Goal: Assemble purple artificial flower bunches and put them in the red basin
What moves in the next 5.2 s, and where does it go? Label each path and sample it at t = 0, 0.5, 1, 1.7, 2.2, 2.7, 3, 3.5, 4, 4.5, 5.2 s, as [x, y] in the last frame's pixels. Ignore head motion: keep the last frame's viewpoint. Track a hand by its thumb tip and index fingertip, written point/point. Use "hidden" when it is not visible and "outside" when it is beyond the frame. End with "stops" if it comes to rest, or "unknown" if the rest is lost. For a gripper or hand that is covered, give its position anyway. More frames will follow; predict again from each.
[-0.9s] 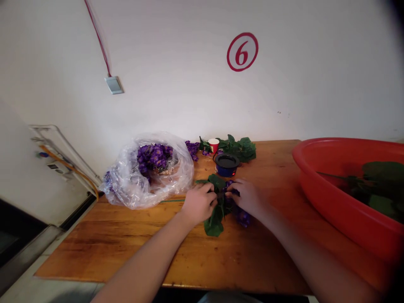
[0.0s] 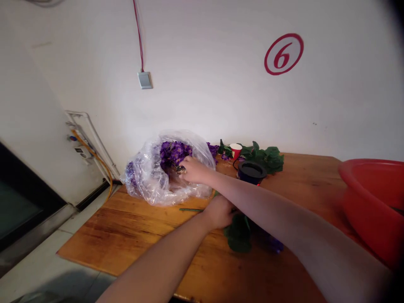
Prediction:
purple artificial flower bunch with green leaves: [244, 230] [241, 229] [246, 223] [248, 222] [250, 219] [249, 220] [251, 218] [250, 220] [250, 226] stops
purple flower head sprig: hidden [181, 159] [226, 167] [241, 183] [243, 190] [242, 195] [247, 188] [245, 189] [239, 195] [237, 195] [238, 191]
left hand: [240, 212]/[249, 203] [244, 212]/[251, 201] [244, 209]/[243, 209] [243, 195]/[239, 206] [245, 195]/[247, 192] [244, 202]/[249, 204] [247, 201]/[243, 194] [246, 202]/[246, 209] [246, 203]/[250, 201] [247, 204]/[246, 206] [242, 198]/[244, 208]
right hand: [180, 176]/[180, 168] [184, 168]/[181, 165] [244, 181]/[232, 176] [252, 204]/[244, 201] [255, 195]/[252, 183] [254, 195]/[251, 191] [261, 188]/[259, 187] [257, 189]/[256, 185] [252, 203]/[246, 191] [248, 198]/[246, 197] [250, 208]/[245, 191]

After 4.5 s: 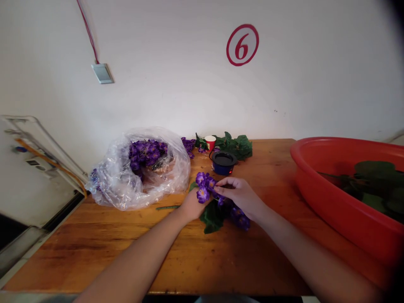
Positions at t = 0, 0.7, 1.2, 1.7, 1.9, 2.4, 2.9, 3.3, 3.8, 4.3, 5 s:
purple flower head sprig: [206, 187] [206, 183] [207, 185] [213, 194] [212, 195] [210, 194] [210, 191] [210, 192] [208, 196] [213, 189] [210, 189]
left hand: [216, 194]/[217, 195] [211, 190]/[213, 198] [214, 194]/[221, 193] [215, 199]/[210, 206] [217, 203]/[213, 204] [216, 200]/[221, 194] [213, 198]/[218, 200] [213, 198]/[219, 199] [212, 201]/[216, 201] [218, 204]/[217, 203] [221, 202]/[220, 199]
right hand: [214, 188]/[215, 187] [216, 197]/[212, 182] [212, 198]/[214, 189] [215, 197]/[211, 189] [214, 191]/[213, 188] [217, 187]/[212, 183] [217, 185]/[211, 181] [216, 195]/[206, 184] [211, 210]/[202, 195] [220, 188]/[215, 189] [215, 191]/[215, 191]

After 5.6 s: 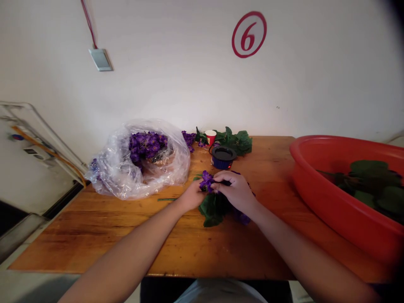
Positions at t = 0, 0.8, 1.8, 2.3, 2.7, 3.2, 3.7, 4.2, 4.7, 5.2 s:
purple artificial flower bunch with green leaves: [218, 206] [223, 199] [222, 198] stops
purple flower head sprig: [207, 181] [226, 141] [223, 143] [220, 146] [220, 147] [221, 147] [228, 142] [223, 145] [229, 141] [228, 174]
left hand: [218, 192]/[216, 191] [219, 186]/[215, 192] [218, 185]/[216, 193] [218, 185]/[216, 193] [219, 185]/[217, 193] [219, 187]/[217, 193] [214, 197]/[216, 197] [214, 197]/[214, 198] [211, 197]/[211, 198] [209, 190]/[210, 190]
right hand: [212, 184]/[213, 184] [230, 139]/[231, 140] [227, 142]/[227, 143] [223, 147]/[223, 147] [223, 148]/[222, 149] [224, 146]/[224, 147] [230, 140]/[231, 142] [226, 144]/[227, 145] [231, 141]/[232, 142] [229, 175]/[232, 173]

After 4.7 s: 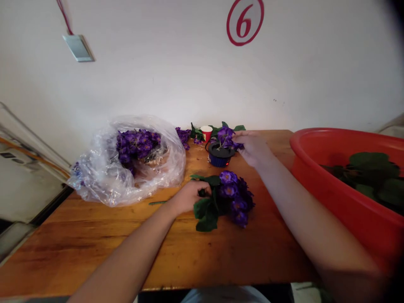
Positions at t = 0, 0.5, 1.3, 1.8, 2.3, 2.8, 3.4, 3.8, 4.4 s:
purple flower head sprig: [227, 138] [227, 174] [224, 176] [233, 174] [224, 181] [228, 181] [227, 182] [224, 179] [225, 177]
left hand: [209, 200]/[210, 201] [207, 192]/[208, 192] [224, 200]/[212, 193] [225, 199]/[212, 193] [219, 196]/[212, 191] [215, 192]/[208, 187] [214, 193]/[208, 187] [213, 193]/[208, 188] [216, 194]/[213, 191]
right hand: [229, 138]/[230, 140] [229, 176]/[232, 173] [227, 175]/[230, 175] [233, 178]/[238, 176] [226, 178]/[230, 179] [229, 174]/[233, 177] [227, 175]/[231, 178] [225, 178]/[226, 173] [223, 192]/[218, 191]

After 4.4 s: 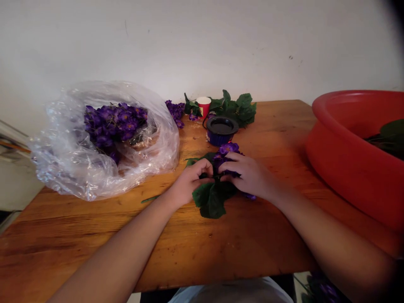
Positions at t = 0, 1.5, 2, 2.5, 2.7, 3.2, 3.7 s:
purple artificial flower bunch with green leaves: [218, 185] [222, 180] [223, 174] [221, 172] [221, 173] [223, 171] [224, 144]
left hand: [216, 180]/[212, 177] [213, 176]/[213, 171] [203, 176]/[202, 176] [200, 177]/[201, 176] [200, 177]/[201, 179] [194, 175]/[201, 177] [197, 158]/[198, 159]
right hand: [224, 176]/[219, 175] [222, 170]/[222, 172] [223, 167]/[225, 169] [222, 169]/[224, 170] [222, 169]/[222, 170] [223, 163]/[222, 163] [274, 132]/[267, 128]

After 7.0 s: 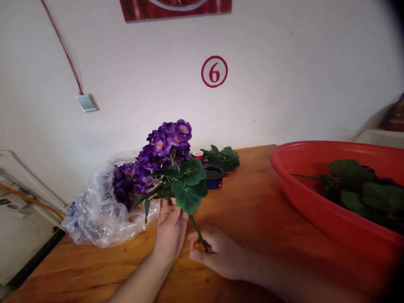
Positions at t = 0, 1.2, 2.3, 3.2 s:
purple artificial flower bunch with green leaves: [172, 168] [331, 178] stops
green leafy stem without flowers: [224, 157] [224, 157] [217, 147] [214, 210]
left hand: [183, 200]/[179, 195] [195, 206]/[197, 212] [183, 201]/[187, 210] [148, 186]/[150, 187]
right hand: [194, 256]/[191, 249] [248, 172]/[245, 173] [237, 158]/[235, 169] [233, 200]/[245, 210]

